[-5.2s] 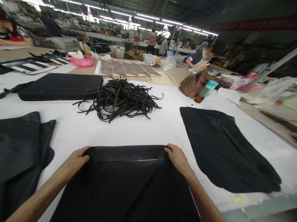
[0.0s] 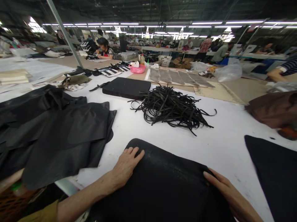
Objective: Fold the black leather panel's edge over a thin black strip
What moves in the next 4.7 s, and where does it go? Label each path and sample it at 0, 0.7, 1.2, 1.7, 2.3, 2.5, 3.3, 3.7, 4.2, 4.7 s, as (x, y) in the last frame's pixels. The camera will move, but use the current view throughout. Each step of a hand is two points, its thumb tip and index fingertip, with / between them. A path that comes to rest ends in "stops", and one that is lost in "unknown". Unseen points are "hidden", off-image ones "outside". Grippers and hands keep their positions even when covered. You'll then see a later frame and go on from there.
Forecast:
black leather panel: (158, 190) (162, 197) (163, 193) (159, 199) stops
thin black strip: hidden hidden hidden hidden (188, 131) (186, 142) (183, 157) (173, 171) (177, 185) (155, 182)
left hand: (130, 162)/(144, 152) (129, 159)/(143, 153) (124, 157)/(140, 150) (122, 147)/(133, 143) (146, 150)/(156, 150) (157, 152)/(168, 150) (159, 152)/(152, 162) (139, 157)/(127, 164) (174, 197)/(172, 205) (137, 171)/(133, 178)
right hand: (204, 170)/(197, 169) (223, 190)/(215, 180) (210, 182)/(211, 185) (217, 167)/(212, 163) (196, 138)/(191, 140) (192, 152)/(187, 154) (201, 164)/(195, 167) (221, 191)/(217, 196) (208, 187)/(204, 192) (211, 205)/(210, 212)

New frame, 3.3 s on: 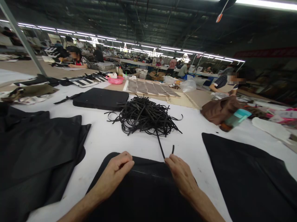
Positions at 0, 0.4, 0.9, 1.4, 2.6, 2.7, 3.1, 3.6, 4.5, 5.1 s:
thin black strip: (155, 162) (145, 177) (150, 190) (131, 195) (135, 176) stops
left hand: (132, 161)/(126, 173) (110, 171)/(97, 182) (147, 203)/(146, 212) (111, 189)/(106, 198) (117, 169)/(116, 172) (117, 169)/(116, 173) (119, 168)/(116, 172) (119, 169)/(114, 173) (119, 169)/(115, 174) (116, 171)/(115, 173)
right hand: (171, 165)/(167, 168) (183, 183)/(182, 189) (173, 183)/(171, 188) (180, 200)/(180, 207) (179, 183)/(182, 193) stops

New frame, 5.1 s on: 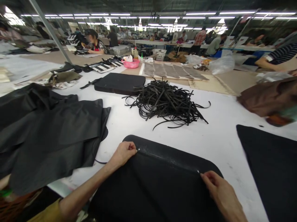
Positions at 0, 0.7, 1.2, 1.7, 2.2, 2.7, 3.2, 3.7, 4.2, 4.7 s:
thin black strip: (153, 158) (154, 159) (155, 158) (160, 162) (158, 159) (154, 159) (153, 161) (156, 181) (172, 165) (172, 156)
left hand: (135, 151)/(134, 153) (134, 151)/(134, 152) (136, 150)/(134, 151) (153, 173)/(163, 168) (157, 178)/(170, 171) (129, 168)/(144, 160) (131, 160)/(141, 155) (160, 196)/(156, 196) (143, 156)/(144, 159) (142, 145)/(140, 147)
right hand: (202, 174)/(204, 183) (202, 174)/(206, 181) (206, 174)/(208, 182) (193, 180)/(183, 168) (177, 177)/(168, 163) (206, 192)/(193, 175) (201, 186)/(199, 179) (162, 180)/(156, 181) (208, 173)/(208, 178) (206, 167)/(206, 173)

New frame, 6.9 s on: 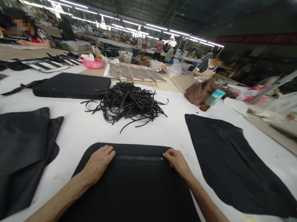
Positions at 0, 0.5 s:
left hand: (105, 158)/(114, 158) (105, 165)/(123, 152)

